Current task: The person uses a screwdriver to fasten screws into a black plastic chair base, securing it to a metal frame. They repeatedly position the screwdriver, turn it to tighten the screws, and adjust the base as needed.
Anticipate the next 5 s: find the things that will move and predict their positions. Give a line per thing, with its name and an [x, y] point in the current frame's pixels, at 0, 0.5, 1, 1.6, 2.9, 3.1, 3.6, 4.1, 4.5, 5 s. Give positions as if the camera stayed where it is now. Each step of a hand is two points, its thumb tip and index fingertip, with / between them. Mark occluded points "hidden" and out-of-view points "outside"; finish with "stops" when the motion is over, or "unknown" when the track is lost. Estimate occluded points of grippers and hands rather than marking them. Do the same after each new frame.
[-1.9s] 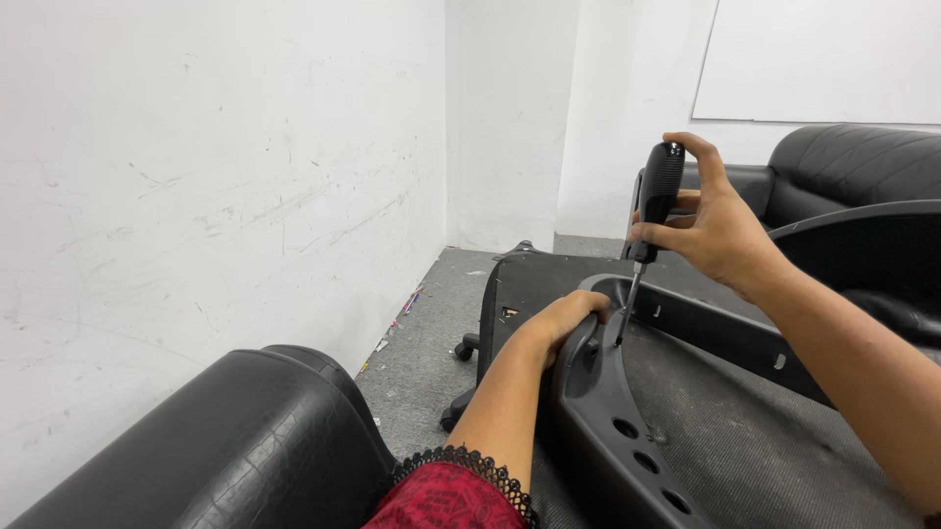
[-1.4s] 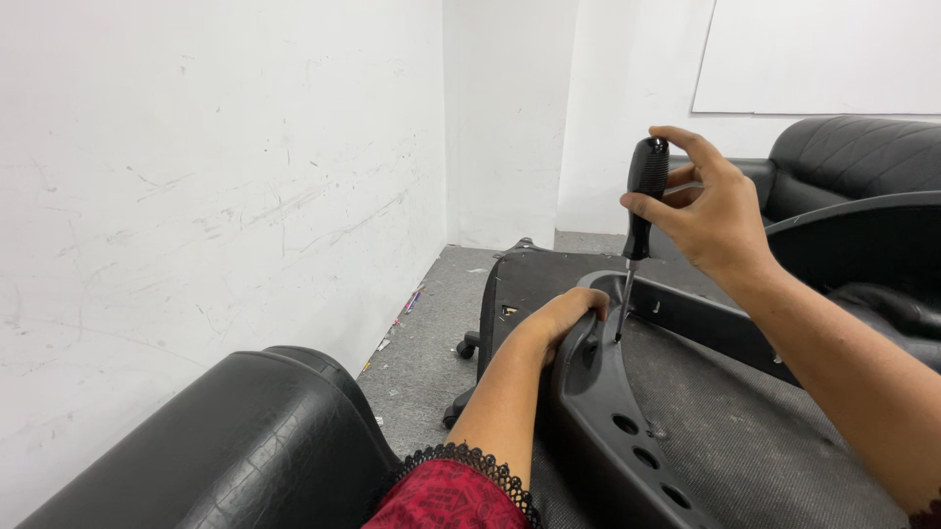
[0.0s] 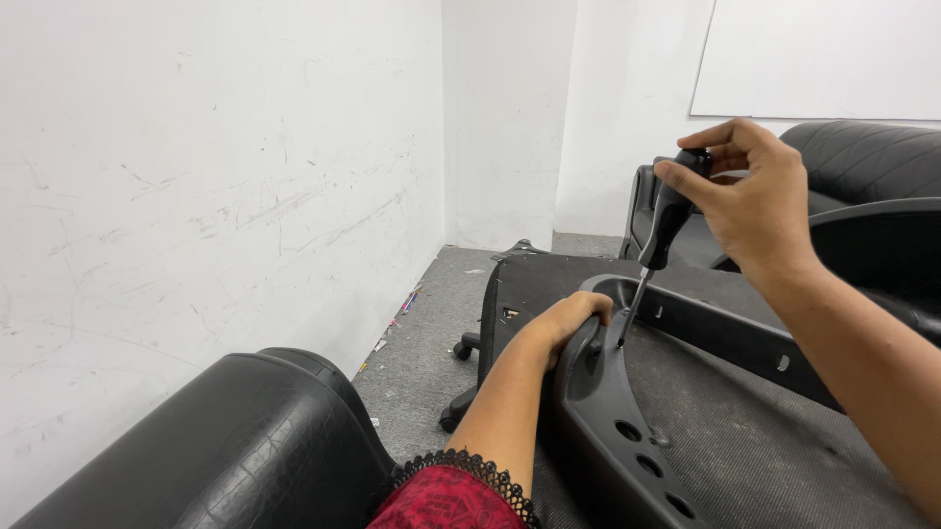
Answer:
right hand: [661, 172]/[685, 154] [684, 170]/[690, 143] [660, 187]/[689, 130] [664, 180]/[680, 137] [648, 193]/[671, 144] [660, 187]/[685, 122] [657, 170]/[672, 142] [654, 170]/[676, 146] [676, 157]/[675, 122] [663, 171]/[677, 143]

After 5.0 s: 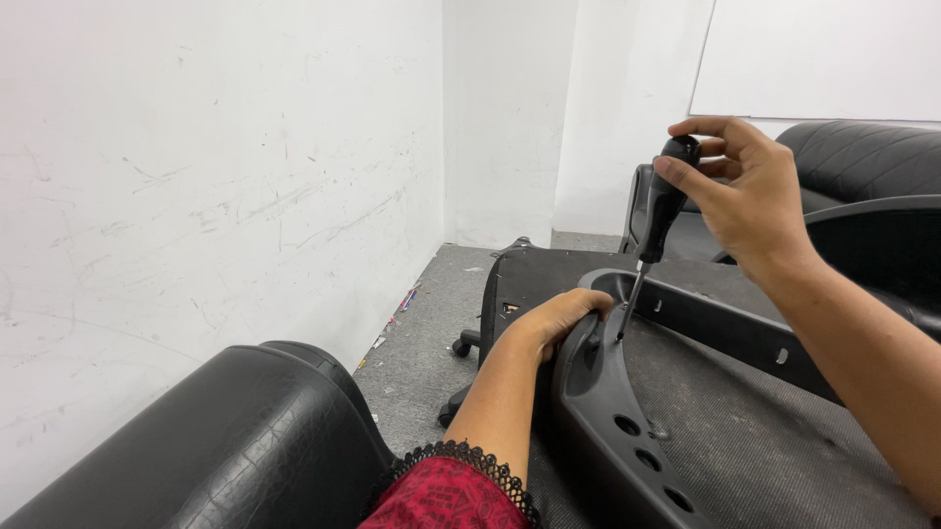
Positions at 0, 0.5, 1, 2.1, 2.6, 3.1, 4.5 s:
right hand: [662, 167]/[676, 139] [668, 161]/[690, 139] [661, 161]/[680, 144] [680, 167]/[676, 145] [671, 157]/[677, 140] [669, 153]/[678, 142] [693, 152]/[686, 128]

